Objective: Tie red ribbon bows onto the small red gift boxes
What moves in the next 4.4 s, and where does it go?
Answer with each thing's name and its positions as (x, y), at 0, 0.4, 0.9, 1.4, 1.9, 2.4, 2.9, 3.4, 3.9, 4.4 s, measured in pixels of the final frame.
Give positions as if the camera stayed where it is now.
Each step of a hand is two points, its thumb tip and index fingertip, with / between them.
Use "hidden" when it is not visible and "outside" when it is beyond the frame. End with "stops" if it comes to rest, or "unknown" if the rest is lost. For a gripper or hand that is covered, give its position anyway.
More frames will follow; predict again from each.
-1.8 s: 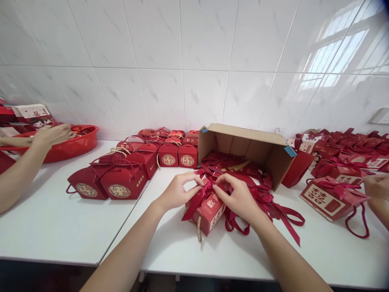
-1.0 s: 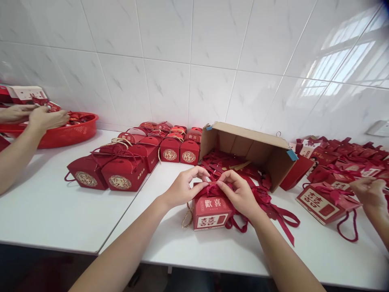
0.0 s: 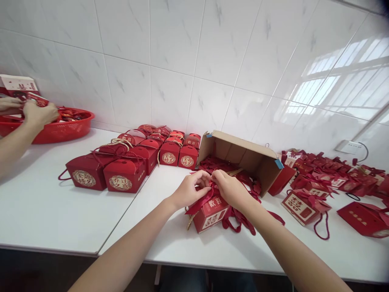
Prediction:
left hand: (210, 188)/(211, 181) (209, 187)/(209, 177) (205, 180)/(205, 165) (210, 191)/(207, 190) (210, 194)/(209, 196) (210, 189)/(203, 196) (207, 189)/(201, 191) (215, 185)/(204, 188) (217, 194)/(211, 193) (218, 192)/(210, 194)
right hand: (217, 181)/(213, 183) (218, 183)/(212, 181) (222, 198)/(204, 195) (223, 199)/(205, 199) (221, 199)/(204, 200) (221, 198)/(203, 199) (223, 198)/(205, 198) (223, 187)/(220, 181) (225, 185)/(224, 182) (227, 186)/(225, 184)

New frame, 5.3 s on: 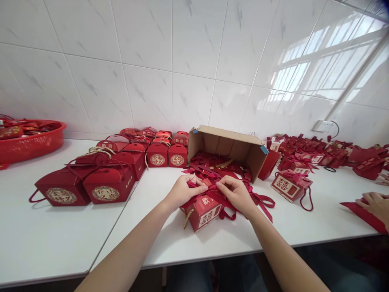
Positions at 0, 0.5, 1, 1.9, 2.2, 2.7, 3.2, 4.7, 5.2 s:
red gift box with bow and gold cord: (203, 208) (203, 210) (203, 208) (238, 192) (319, 159) (308, 169) stops
red satin ribbon: hidden hidden hidden hidden (291, 220) (307, 224) (283, 245) (223, 167) (223, 166)
left hand: (210, 188)/(201, 191) (209, 194)/(191, 192) (201, 171)/(198, 184) (186, 165)/(191, 176) (188, 165)/(191, 177) (188, 164)/(191, 175) (191, 167)/(192, 177) (191, 173)/(183, 184) (173, 163)/(174, 172)
right hand: (216, 183)/(218, 191) (217, 180)/(218, 188) (239, 170)/(229, 173) (235, 203)/(266, 182) (306, 163)/(362, 161) (311, 190)/(343, 190) (259, 194)/(252, 192) (237, 165)/(234, 161) (252, 160)/(253, 162)

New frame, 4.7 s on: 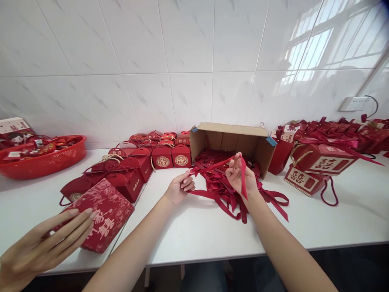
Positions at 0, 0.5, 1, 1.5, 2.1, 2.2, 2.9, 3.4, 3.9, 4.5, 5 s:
small red gift box with gold emblem: (140, 164) (140, 164) (140, 164) (137, 167) (196, 174) (202, 187) (203, 186) (197, 184) stops
red satin ribbon: (224, 164) (224, 163) (222, 181) (223, 182) (236, 176) (238, 175) (219, 171) (218, 175) (217, 175) (217, 176) (223, 180)
left hand: (191, 172)/(183, 184) (172, 163)/(174, 173) (163, 171)/(152, 161) (158, 168)/(138, 162) (179, 165)/(179, 158) (187, 169)/(189, 168) (189, 175)/(190, 165) (181, 172)/(178, 171) (187, 172)/(192, 169) (190, 172)/(194, 170) (191, 173)/(195, 171)
right hand: (238, 161)/(235, 157) (257, 153)/(258, 156) (252, 157)/(253, 158) (250, 157)/(251, 158) (246, 155)/(244, 161) (242, 155)/(242, 163) (220, 171)/(225, 178) (221, 172)/(228, 180) (222, 174)/(228, 180) (221, 176)/(227, 181) (223, 172)/(228, 178)

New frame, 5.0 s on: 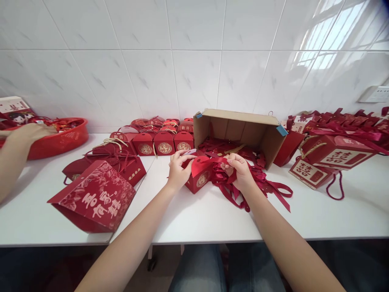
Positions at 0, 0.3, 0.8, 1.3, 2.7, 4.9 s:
red satin ribbon: (226, 169) (229, 171) (229, 173) (229, 173) (194, 136) (193, 156)
left hand: (193, 161)/(196, 158) (194, 160)/(197, 159) (198, 164)/(201, 162) (200, 165)/(203, 164) (188, 118)/(190, 121) (189, 154)/(189, 159)
right hand: (226, 161)/(232, 167) (228, 158)/(233, 165) (228, 159)/(232, 165) (227, 159)/(233, 166) (197, 135)/(196, 141) (197, 158)/(198, 160)

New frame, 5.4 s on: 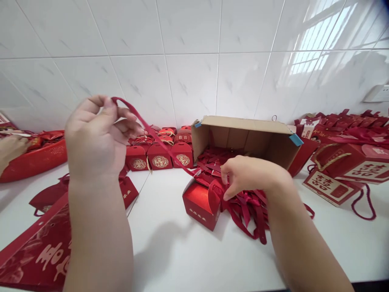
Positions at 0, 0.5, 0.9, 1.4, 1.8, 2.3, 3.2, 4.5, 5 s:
small red gift box with gold emblem: (203, 202) (189, 199) stops
red satin ribbon: (164, 146) (152, 147) (157, 171) (165, 180) (166, 189) (182, 179) stops
left hand: (119, 105)/(118, 105) (102, 103)/(103, 107) (110, 111)/(107, 108) (159, 145)/(157, 148) (178, 188)/(175, 181) (176, 182)/(175, 184) (177, 180)/(177, 182) (175, 184)/(172, 184) (175, 174)/(156, 178)
right hand: (229, 195)/(230, 186) (215, 186)/(207, 180) (219, 176)/(222, 177) (212, 164)/(215, 166) (201, 183)/(208, 182) (201, 188)/(205, 185) (199, 187)/(205, 184) (203, 184)/(213, 185) (211, 180)/(230, 178)

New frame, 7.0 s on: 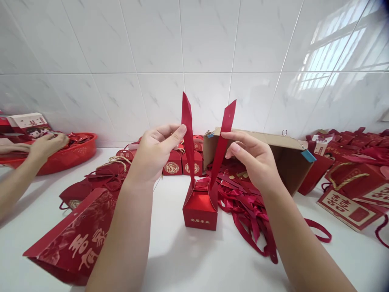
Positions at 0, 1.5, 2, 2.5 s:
small red gift box with gold emblem: (201, 207) (207, 214) (209, 215) (215, 220)
red satin ribbon: (190, 154) (198, 156) stops
left hand: (189, 127)/(189, 133) (201, 128)/(199, 130) (200, 126)/(196, 127) (198, 126)/(195, 126)
right hand: (230, 146)/(222, 136) (242, 147)/(236, 133) (246, 143)/(238, 130) (253, 139)/(244, 130)

